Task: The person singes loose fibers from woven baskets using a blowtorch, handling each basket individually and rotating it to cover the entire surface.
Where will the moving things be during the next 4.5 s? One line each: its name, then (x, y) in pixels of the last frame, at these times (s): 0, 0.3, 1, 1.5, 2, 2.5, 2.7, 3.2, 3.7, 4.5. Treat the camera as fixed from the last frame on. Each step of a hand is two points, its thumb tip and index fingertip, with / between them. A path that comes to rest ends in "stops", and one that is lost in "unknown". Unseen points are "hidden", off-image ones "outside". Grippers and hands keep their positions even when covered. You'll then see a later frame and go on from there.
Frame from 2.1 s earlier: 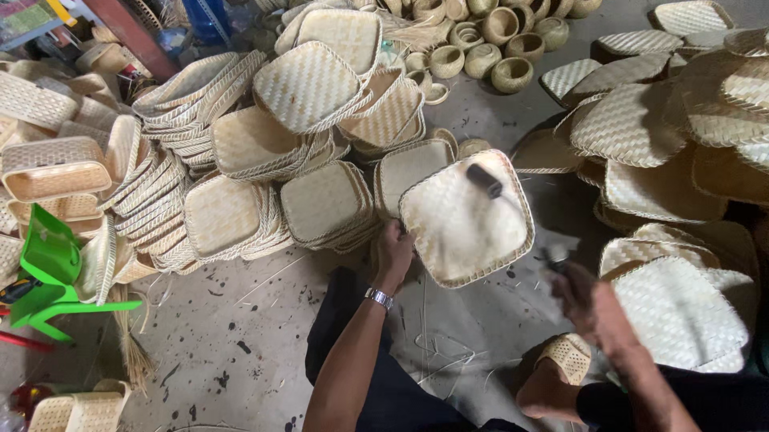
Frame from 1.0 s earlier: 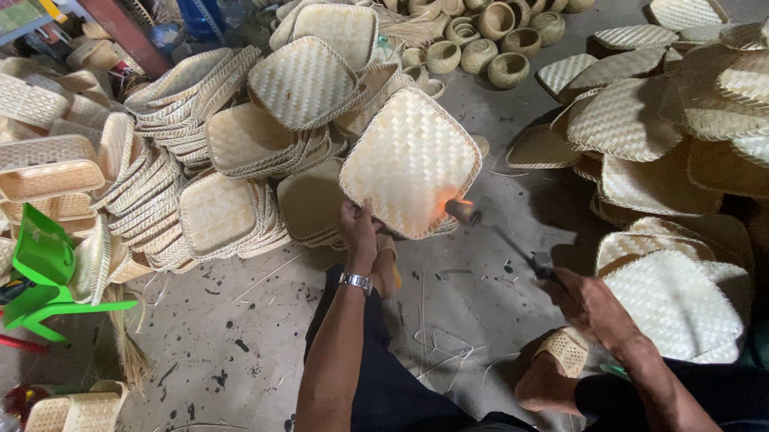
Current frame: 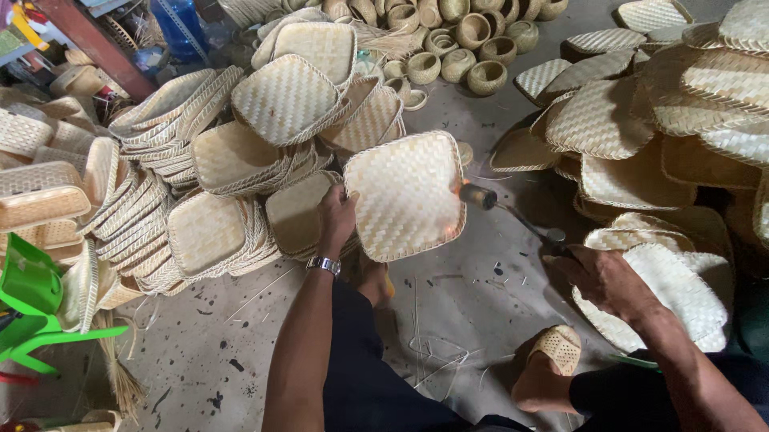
gas blowtorch: (526, 224) (534, 210) (562, 220) (558, 231) (512, 228) (501, 205) (517, 204) (523, 209) (545, 203) (483, 234)
square woven bamboo tray: (405, 196) (414, 200) (436, 194) (440, 208) (434, 200) (412, 199) (416, 200) (411, 194) (413, 192) (417, 173)
left hand: (356, 194)/(350, 191) (365, 191)/(358, 185) (396, 176)/(399, 159) (420, 179)/(417, 164) (401, 208)/(405, 197) (380, 213)/(384, 208) (373, 216)/(378, 207) (355, 214)/(366, 208) (353, 219)/(356, 211) (370, 213)/(375, 200)
right hand: (560, 266)/(553, 253) (565, 255)/(565, 249) (599, 267)/(607, 292) (594, 271)/(606, 302) (555, 263)/(552, 280) (534, 242)/(528, 258) (539, 238)/(535, 257) (546, 244)/(546, 269) (566, 246)/(567, 271) (523, 280)/(511, 277)

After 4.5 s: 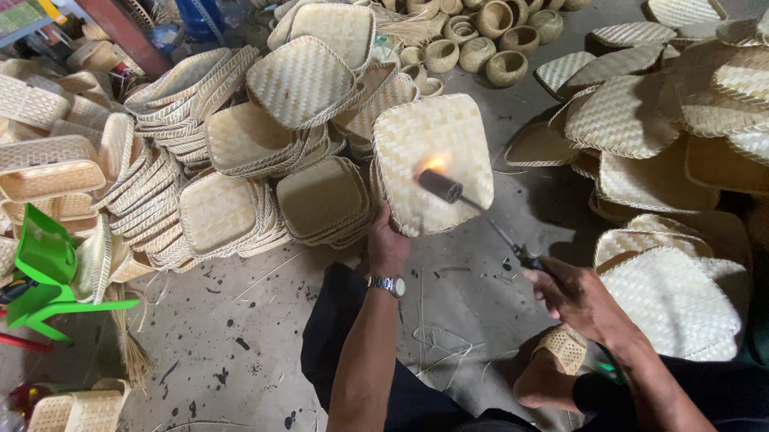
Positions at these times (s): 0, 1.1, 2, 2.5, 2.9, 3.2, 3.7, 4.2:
gas blowtorch: (497, 229) (544, 177) (575, 194) (544, 214) (530, 192) (533, 222) (719, 228) (641, 212)
square woven bamboo tray: (433, 164) (417, 165) (403, 153) (392, 152) (423, 167) (433, 175) outside outside
left hand: (382, 202)/(388, 190) (356, 201)/(361, 187) (346, 204)/(360, 189) (347, 203)/(359, 187) (368, 207)/(372, 193) (377, 212)/(384, 198) (592, 90)/(591, 95) (485, 234)/(474, 227)
right hand: (536, 278)/(523, 274) (587, 240)/(574, 222) (655, 259)/(636, 221) (607, 269)/(586, 259) (565, 254)/(554, 246) (583, 267)/(574, 260) (706, 278)/(682, 303) (650, 258)/(641, 284)

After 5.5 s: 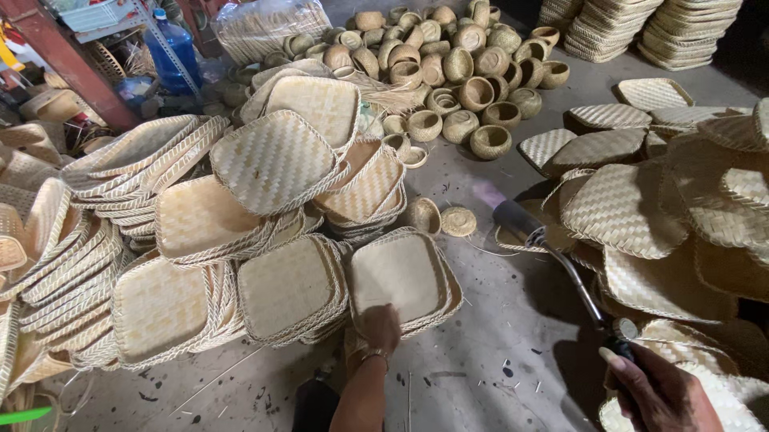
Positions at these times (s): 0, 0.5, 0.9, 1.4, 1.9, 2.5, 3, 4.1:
gas blowtorch: (579, 288) (580, 297) (579, 293) (586, 291) (587, 292) (591, 294) (578, 306) (543, 332)
pale square woven bamboo tray: (396, 278) (392, 285) (396, 285) (395, 287) (394, 287) (415, 275) (415, 255) (394, 248)
left hand: (397, 312)/(389, 315) (356, 321)/(350, 316) (361, 320)/(355, 324) (381, 322)/(369, 319) (363, 322)/(356, 325) (396, 305)/(390, 302) (390, 292)/(387, 292) (348, 291)/(339, 274)
right hand: (614, 358)/(611, 367) (605, 358)/(610, 381) (604, 357)/(609, 379) (608, 355)/(617, 379) (614, 361)/(617, 377) (617, 361)/(624, 386) (607, 380)/(609, 378) (584, 400)/(581, 380)

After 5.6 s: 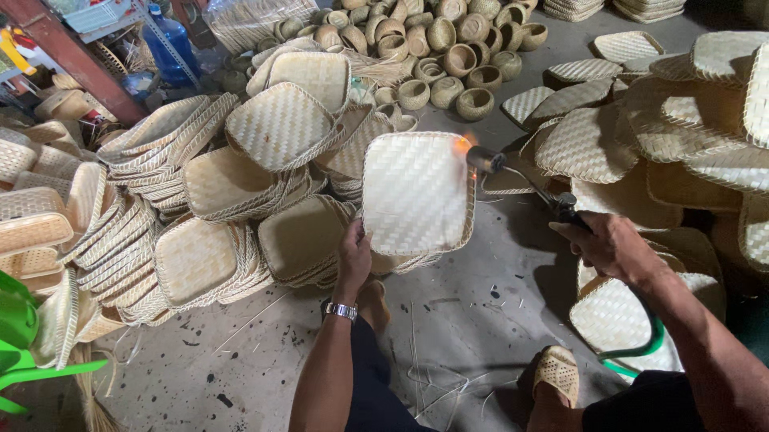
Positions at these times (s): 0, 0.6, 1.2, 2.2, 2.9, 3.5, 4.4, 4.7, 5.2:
gas blowtorch: (537, 190) (501, 179) (552, 195) (581, 178) (566, 189) (472, 261) (493, 230) (500, 226) (507, 214)
pale square woven bamboo tray: (418, 193) (435, 204) (427, 203) (495, 264) (475, 269) (405, 190) (366, 181) (371, 191) (389, 205)
left hand: (370, 233)/(368, 220) (381, 236)/(377, 223) (375, 238)/(377, 226) (420, 253)/(399, 224) (409, 255)/(417, 247) (363, 227)/(367, 221) (335, 231)/(340, 228) (332, 229)/(332, 219) (341, 229)/(348, 223)
right hand: (559, 232)/(573, 244) (532, 223)/(528, 219) (570, 243)/(577, 259) (572, 248)/(579, 252) (571, 239)/(575, 245) (512, 293)/(506, 292) (523, 274)/(526, 278) (533, 268)/(538, 276) (538, 250)/(545, 264)

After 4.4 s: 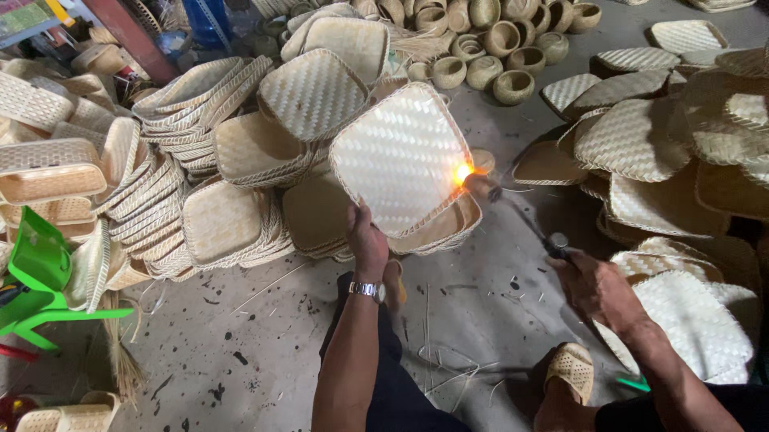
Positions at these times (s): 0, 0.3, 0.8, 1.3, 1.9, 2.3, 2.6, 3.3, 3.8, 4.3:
gas blowtorch: (530, 222) (538, 218) (548, 206) (503, 183) (502, 255) (579, 193) (617, 175) (548, 234) (581, 242) (541, 234)
pale square woven bamboo tray: (401, 160) (406, 170) (422, 186) (447, 197) (431, 172) (450, 193) (499, 256) (506, 287) (488, 248) (455, 211)
left hand: (366, 208)/(370, 206) (362, 206)/(363, 196) (372, 207)/(378, 202) (394, 211)/(399, 201) (382, 208)/(387, 201) (392, 217)/(391, 205) (426, 233)/(429, 222) (518, 263)/(513, 262) (472, 239)/(476, 254) (413, 214)/(421, 208)
right hand: (557, 270)/(559, 274) (569, 265)/(573, 273) (577, 247)/(582, 262) (538, 237)/(530, 229) (549, 298)/(547, 294) (591, 260)/(600, 257) (597, 246)/(615, 246) (542, 296)/(561, 290) (580, 297)/(580, 307) (571, 285)/(562, 303)

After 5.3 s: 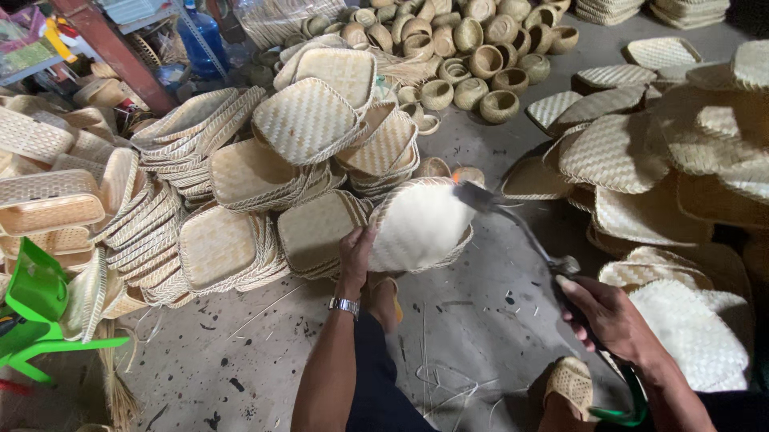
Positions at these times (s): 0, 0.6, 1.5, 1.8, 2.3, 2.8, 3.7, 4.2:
gas blowtorch: (532, 240) (484, 254) (472, 270) (500, 262) (535, 180) (529, 236) (489, 267) (552, 190)
pale square woven bamboo tray: (421, 224) (438, 213) (408, 194) (398, 191) (409, 191) (391, 179) (397, 188) (417, 200)
left hand: (373, 225)/(378, 240) (385, 222)/(398, 233) (362, 228)/(368, 219) (352, 226)/(359, 214) (352, 224)/(360, 211) (342, 226)/(353, 212) (351, 226)/(360, 215) (356, 229)/(365, 218)
right hand: (565, 284)/(560, 307) (524, 289)/(522, 310) (511, 305)/(518, 328) (548, 308)/(540, 304) (572, 226)/(575, 226) (576, 278)/(561, 287) (537, 301)/(532, 300) (586, 228)/(601, 261)

